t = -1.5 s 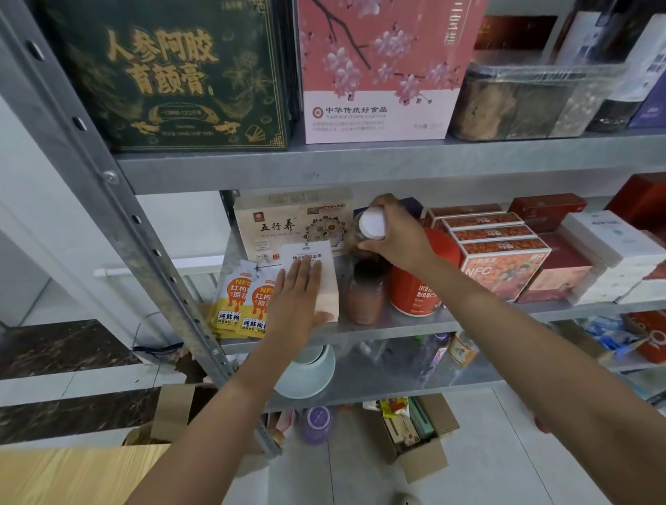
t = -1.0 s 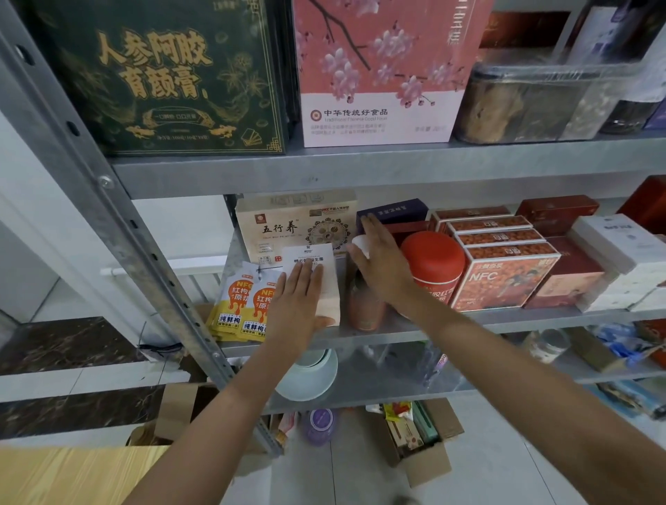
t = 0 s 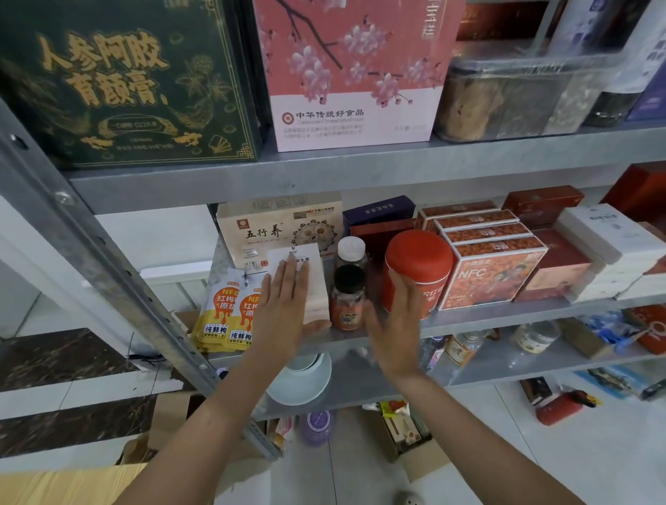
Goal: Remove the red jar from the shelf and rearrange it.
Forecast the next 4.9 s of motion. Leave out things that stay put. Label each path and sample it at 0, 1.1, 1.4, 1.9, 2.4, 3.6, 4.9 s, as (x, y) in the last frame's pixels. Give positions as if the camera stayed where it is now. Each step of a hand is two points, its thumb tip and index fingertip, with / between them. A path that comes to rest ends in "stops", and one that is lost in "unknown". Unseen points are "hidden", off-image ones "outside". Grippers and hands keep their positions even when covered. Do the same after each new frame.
red jar with white base: (416, 272) (459, 287) (463, 304) (430, 324) (436, 323) (433, 302) (366, 311)
left hand: (330, 313)/(301, 256) (443, 278)/(426, 269) (449, 298)/(446, 299) (391, 317)/(421, 315) (390, 312)/(404, 314) (415, 299)/(382, 271) (338, 277)/(312, 279)
right hand: (368, 297)/(393, 269) (491, 250)/(473, 214) (479, 234)/(468, 237) (466, 289)/(427, 293) (465, 302)/(434, 306) (478, 291)/(417, 321) (429, 311)/(383, 293)

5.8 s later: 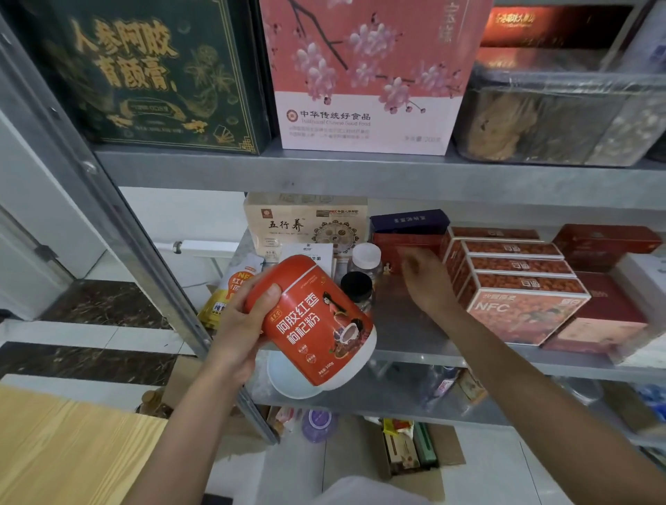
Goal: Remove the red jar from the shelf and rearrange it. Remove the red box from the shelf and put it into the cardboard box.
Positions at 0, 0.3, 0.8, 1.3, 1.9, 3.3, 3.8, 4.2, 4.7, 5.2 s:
red jar with white base: (312, 322) (315, 325) (318, 326) (357, 324) (432, 289) (411, 281) (411, 281) (411, 281) hidden hidden
flat red box with deer picture: (401, 250) (401, 250) (405, 234) (437, 214) (545, 259) (478, 347) (552, 427) outside outside hidden
left hand: (280, 289)/(277, 272) (296, 287)/(285, 271) (294, 294)/(292, 265) (352, 312)/(340, 261) (452, 308)/(447, 249) (430, 312)/(423, 304) (488, 372)/(496, 345) outside outside outside
right hand: (407, 261)/(398, 255) (400, 264)/(393, 225) (408, 236)/(400, 218) (461, 225)/(440, 197) (564, 269)/(554, 253) (603, 346)/(596, 321) (633, 488)/(602, 475) outside outside unknown

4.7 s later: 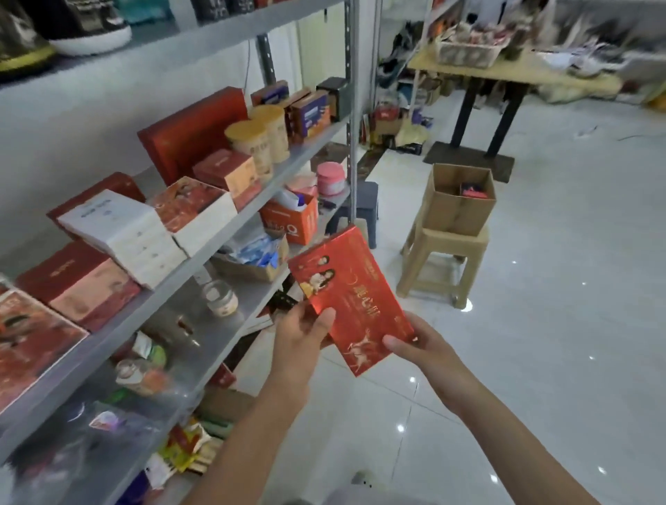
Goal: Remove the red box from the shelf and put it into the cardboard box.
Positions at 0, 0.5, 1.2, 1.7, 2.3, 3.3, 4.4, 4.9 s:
flat red box with deer picture: (352, 300) (423, 242) (421, 163) (480, 155) (476, 156) (458, 191) (464, 183) (464, 183)
left hand: (342, 305)/(334, 298) (379, 267)/(388, 221) (411, 169)/(411, 156) (463, 146)/(461, 158) (461, 159)/(457, 164) (439, 179)/(437, 161) (439, 173)/(434, 156) (415, 156)/(395, 144)
right hand: (377, 341)/(380, 313) (439, 271)/(432, 283) (452, 178)/(454, 184) (485, 164)/(485, 174) (482, 164)/(486, 166) (481, 194)/(476, 187) (461, 169)/(467, 171) (444, 151)/(441, 148)

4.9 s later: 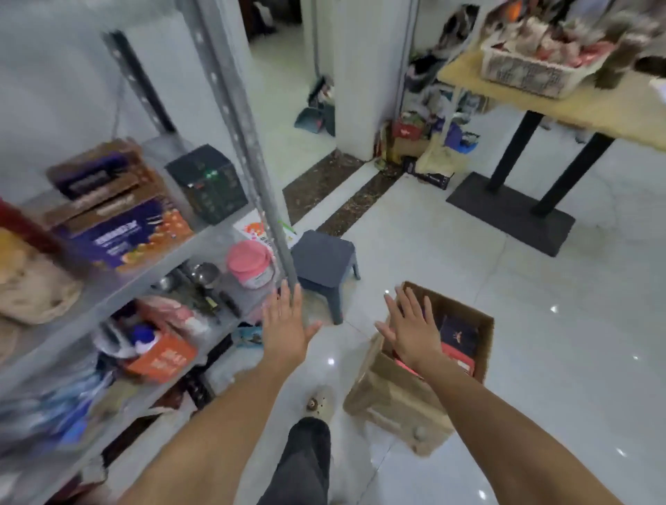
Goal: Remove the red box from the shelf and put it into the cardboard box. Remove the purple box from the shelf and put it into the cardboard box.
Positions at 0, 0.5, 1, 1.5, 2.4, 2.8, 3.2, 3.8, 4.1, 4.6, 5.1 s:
left hand: (321, 317)/(294, 283) outside unknown
right hand: (378, 318)/(388, 292) (60, 490)/(55, 425) outside unknown

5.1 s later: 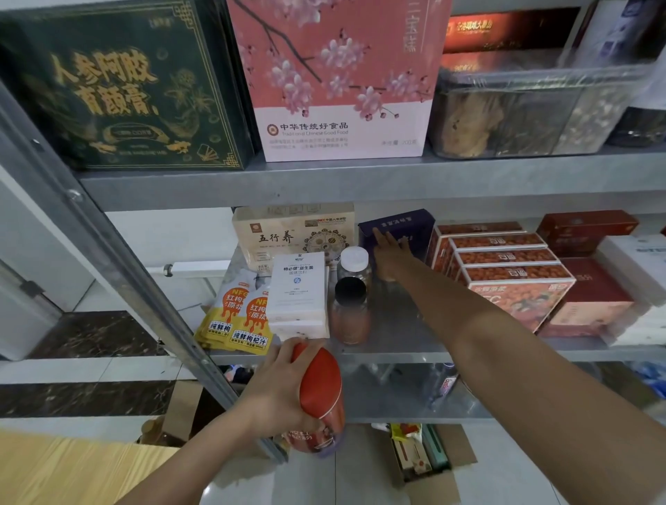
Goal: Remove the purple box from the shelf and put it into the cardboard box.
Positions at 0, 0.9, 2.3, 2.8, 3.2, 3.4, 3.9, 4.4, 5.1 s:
red jar with white base: (315, 398) (299, 417) (399, 357) (407, 302) (401, 298) stops
purple wolfberry box: (399, 235) (387, 233) (518, 401) (574, 423) (544, 404) (553, 407) (563, 404) (619, 389) (603, 439)
left hand: (325, 425)/(322, 334) (312, 449)/(310, 352) (411, 392)/(412, 288) (418, 317)/(421, 243) (456, 309)/(451, 283) (507, 358)/(499, 339) (514, 363)/(499, 349) outside/(633, 354) (610, 428)/(570, 380)
right hand: (379, 267)/(374, 243) (387, 262)/(383, 235) (546, 456)/(557, 421) (625, 487)/(623, 445) (602, 462)/(595, 422) (639, 453)/(592, 409) (642, 443)/(651, 400) (627, 444)/outside outside/(663, 374)

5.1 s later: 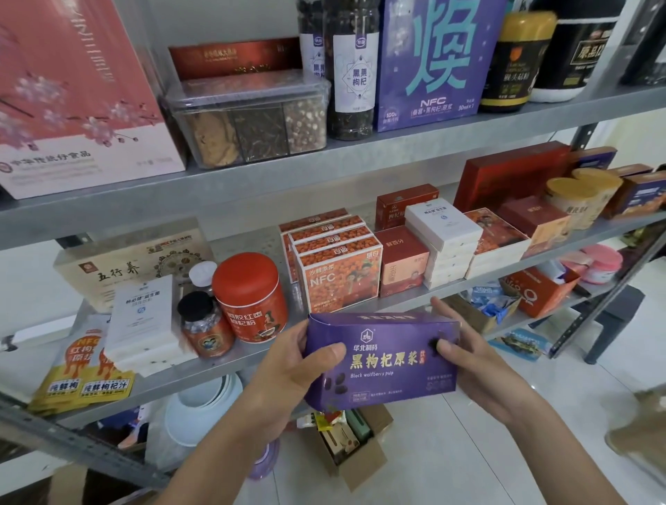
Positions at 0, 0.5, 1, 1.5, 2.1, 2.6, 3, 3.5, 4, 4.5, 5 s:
purple wolfberry box: (382, 360) (400, 342) (419, 353) (654, 393) outside outside outside outside outside outside outside
left hand: (347, 350)/(347, 324) (393, 353)/(384, 315) (424, 350)/(402, 322) (619, 356)/(587, 328) outside outside outside outside outside outside outside
right hand: (440, 345)/(425, 299) (402, 351)/(431, 321) (450, 364)/(445, 336) outside outside outside outside outside outside outside outside

